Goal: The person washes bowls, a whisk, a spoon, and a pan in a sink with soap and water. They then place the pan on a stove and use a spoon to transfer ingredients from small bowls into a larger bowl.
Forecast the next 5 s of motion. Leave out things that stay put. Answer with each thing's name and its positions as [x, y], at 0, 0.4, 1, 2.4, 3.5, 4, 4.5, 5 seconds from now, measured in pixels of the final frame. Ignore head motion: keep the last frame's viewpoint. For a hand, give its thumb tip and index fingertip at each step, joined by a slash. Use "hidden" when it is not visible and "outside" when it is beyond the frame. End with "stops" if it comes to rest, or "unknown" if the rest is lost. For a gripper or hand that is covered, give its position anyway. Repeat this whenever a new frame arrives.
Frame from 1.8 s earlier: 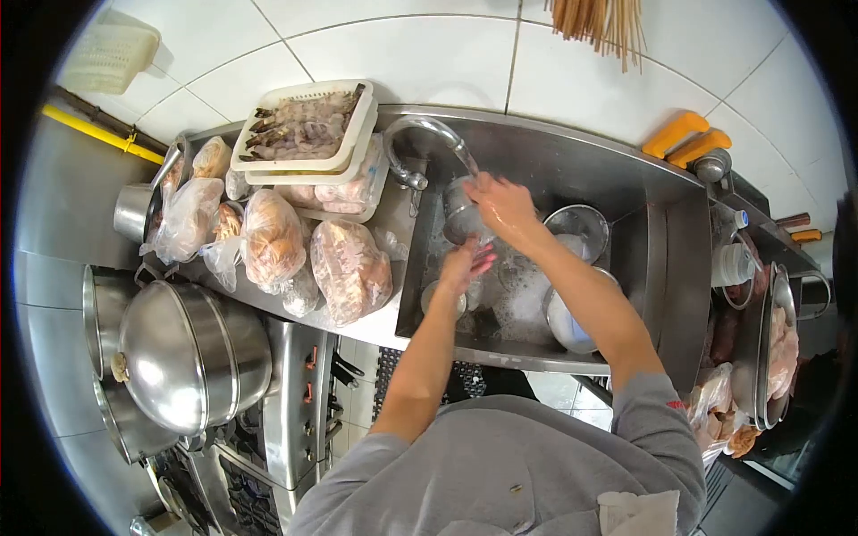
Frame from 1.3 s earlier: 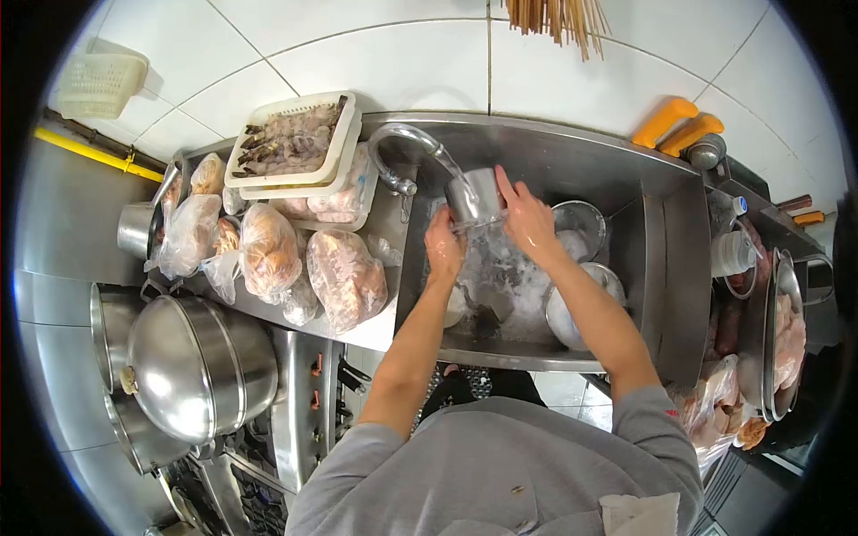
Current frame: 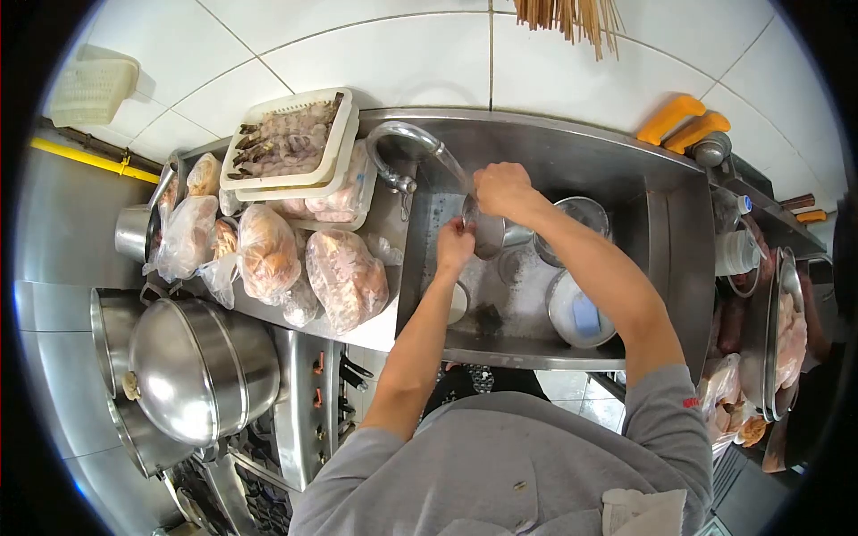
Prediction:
small stainless steel pot: [487, 225] [491, 226] [488, 236] [484, 218] [488, 226] [473, 195] [469, 197] [488, 233]
left hand: [472, 224]/[467, 220] [474, 227]/[477, 230] [475, 223]/[468, 231] [467, 229]/[461, 225] [471, 211]/[461, 211] [463, 207]/[474, 198] [452, 215]/[452, 207] [466, 240]/[453, 233]
right hand: [489, 199]/[484, 189] [502, 200]/[504, 193] [502, 214]/[506, 205] [512, 225]/[517, 205] [513, 224]/[513, 205] [506, 220]/[496, 187] [501, 212]/[497, 171] [515, 237]/[518, 238]

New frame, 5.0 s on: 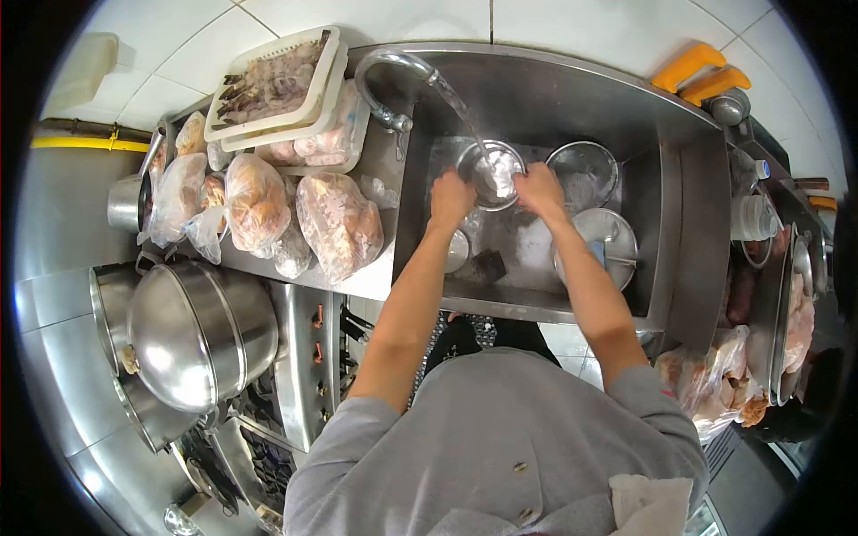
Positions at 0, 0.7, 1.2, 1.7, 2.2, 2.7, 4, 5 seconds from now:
small stainless steel pot: [491, 176] [485, 165] [495, 167] [458, 156] [484, 162] [486, 178] [470, 192] [580, 160]
left hand: [467, 182]/[453, 176] [468, 157]/[458, 163] [473, 159]/[459, 164] [447, 170]/[444, 175] [467, 168]/[464, 160] [407, 172]/[384, 153] [373, 383]/[381, 381] [351, 328]/[348, 333]
right hand: [520, 179]/[523, 181] [514, 174]/[530, 155] [520, 176]/[528, 183] [496, 138]/[487, 121] [512, 169]/[524, 137] [504, 184]/[504, 194] [485, 209]/[489, 184] [559, 185]/[562, 168]

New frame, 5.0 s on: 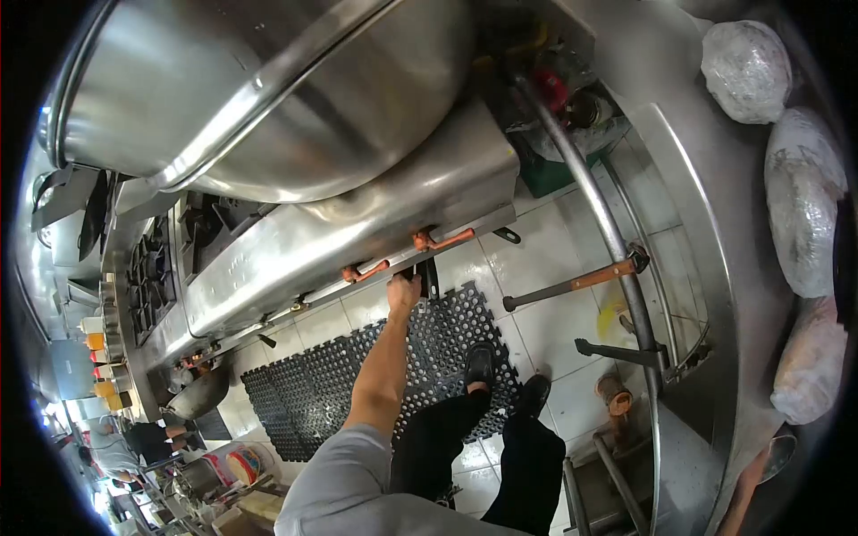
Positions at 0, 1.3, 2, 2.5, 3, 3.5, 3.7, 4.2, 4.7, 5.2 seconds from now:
small stainless steel pot: [778, 453] [783, 408] hidden hidden hidden hidden hidden hidden hidden outside
gray frying pan with black handle: hidden [451, 437] [471, 444] [531, 452] [488, 459] [439, 480] [435, 478] [473, 420] [504, 440] outside
left hand: [419, 274]/[404, 270] outside outside outside outside outside outside [295, 490]/[288, 474] [316, 422]/[323, 393] [332, 533]/[335, 523]

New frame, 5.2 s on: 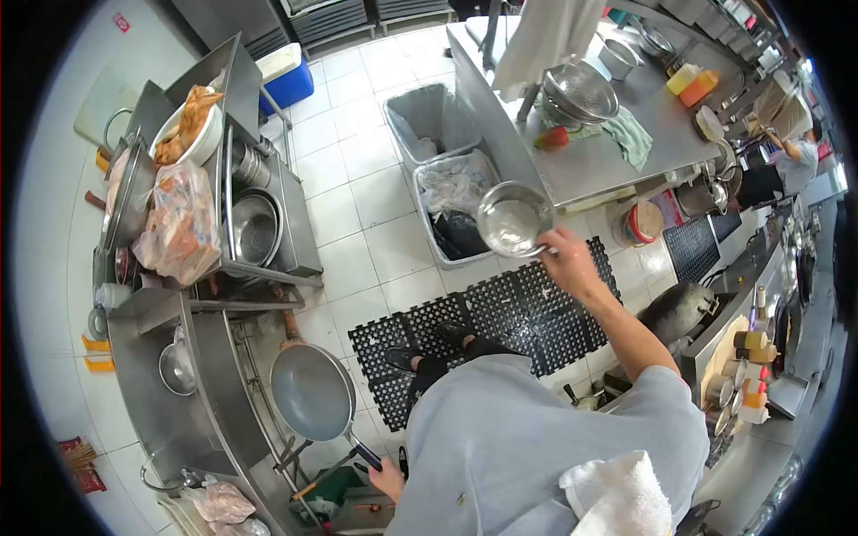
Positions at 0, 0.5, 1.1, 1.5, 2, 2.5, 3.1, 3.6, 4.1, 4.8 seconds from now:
small stainless steel pot: [515, 220] [578, 166] [487, 145] hidden hidden hidden hidden hidden hidden hidden
gray frying pan with black handle: [312, 391] [262, 351] [169, 433] [178, 436] [185, 440] stops
blue sponge: [198, 349] [198, 349] [198, 349] [198, 349] [179, 378] [214, 418] [209, 410] [206, 449] [212, 428] [215, 439]
left hand: [383, 460]/[384, 462] [349, 462]/[348, 466] [244, 485]/[245, 488] [236, 474]/[237, 477] [216, 462]/[225, 473] stops
right hand: [540, 252]/[542, 244] [597, 197]/[598, 188] [462, 173]/[468, 167] [176, 357]/[170, 355] [178, 381]/[175, 384] [213, 405]/[214, 422] [207, 414]/[208, 412] [209, 456]/[205, 449] [204, 427]/[213, 424] [226, 440]/[219, 441]

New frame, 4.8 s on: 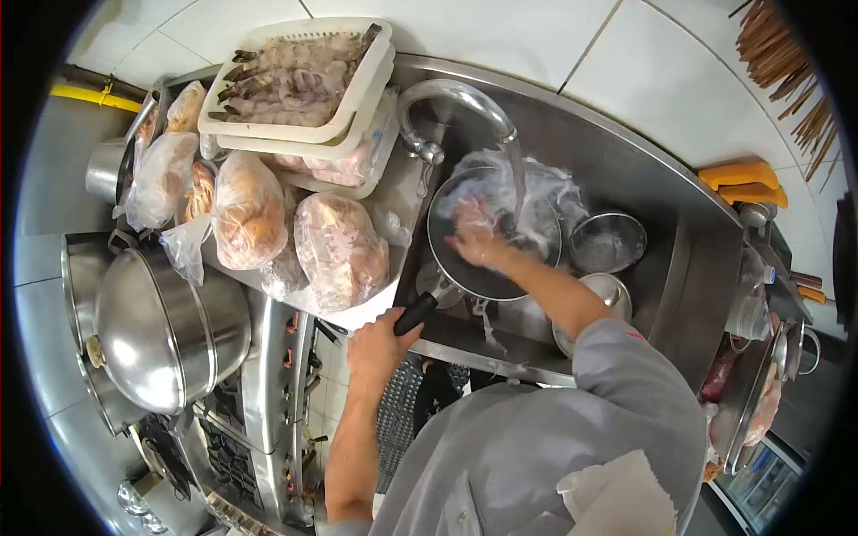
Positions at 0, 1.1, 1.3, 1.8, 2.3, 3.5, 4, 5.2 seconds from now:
gray frying pan with black handle: [495, 233] [492, 240] [492, 237] [503, 239] [543, 291] [612, 336] [634, 344] [621, 327]
blue sponge: [465, 210] [489, 283] [489, 258] [486, 200] [572, 328] hidden [568, 329] [568, 329]
green scouring pad: hidden hidden hidden hidden hidden [660, 229] [583, 329] [664, 254]
left hand: [421, 331]/[399, 315] [416, 325]/[397, 310] [415, 325]/[396, 309] [419, 328]/[397, 310] [444, 365]/[443, 333] [658, 187]/[651, 156] [697, 242]/[656, 261] [637, 194]/[638, 163]
right hand: [455, 245]/[460, 212] [491, 283]/[482, 284] [522, 235]/[516, 225] [469, 234]/[475, 206] [563, 340]/[561, 320] [622, 188]/[608, 196] [589, 322]/[597, 303] [619, 239]/[640, 212]

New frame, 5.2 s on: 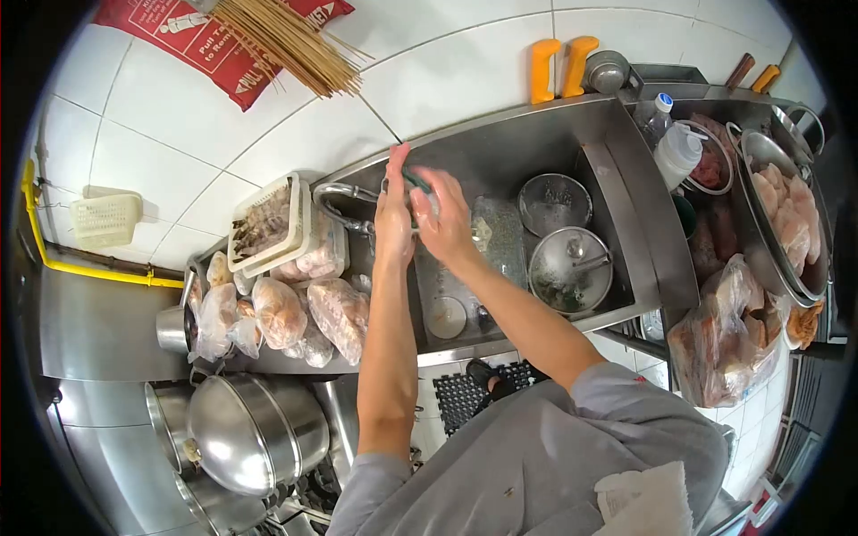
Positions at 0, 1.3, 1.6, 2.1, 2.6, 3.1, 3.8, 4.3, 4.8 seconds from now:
gray frying pan with black handle: [491, 244] [484, 258] [471, 263] [471, 269] [464, 260] [470, 266] [435, 260] [442, 271] [460, 274]
green scouring pad: [418, 181] [564, 253] hidden hidden hidden hidden hidden hidden hidden
left hand: [390, 170]/[410, 151] [433, 210]/[435, 212] [417, 203]/[415, 200] [436, 230]/[433, 222] [425, 210]/[418, 213] [430, 219]/[434, 228] [370, 196]/[369, 200] [395, 218]/[397, 224] [356, 230]/[357, 230]
right hand: [421, 195]/[419, 173] [557, 257]/[565, 235] [450, 219]/[449, 223] [371, 202]/[376, 209] [370, 192]/[377, 194] [352, 190]/[361, 194] [362, 187]/[363, 192] [364, 190]/[362, 198] [376, 208]/[379, 215]

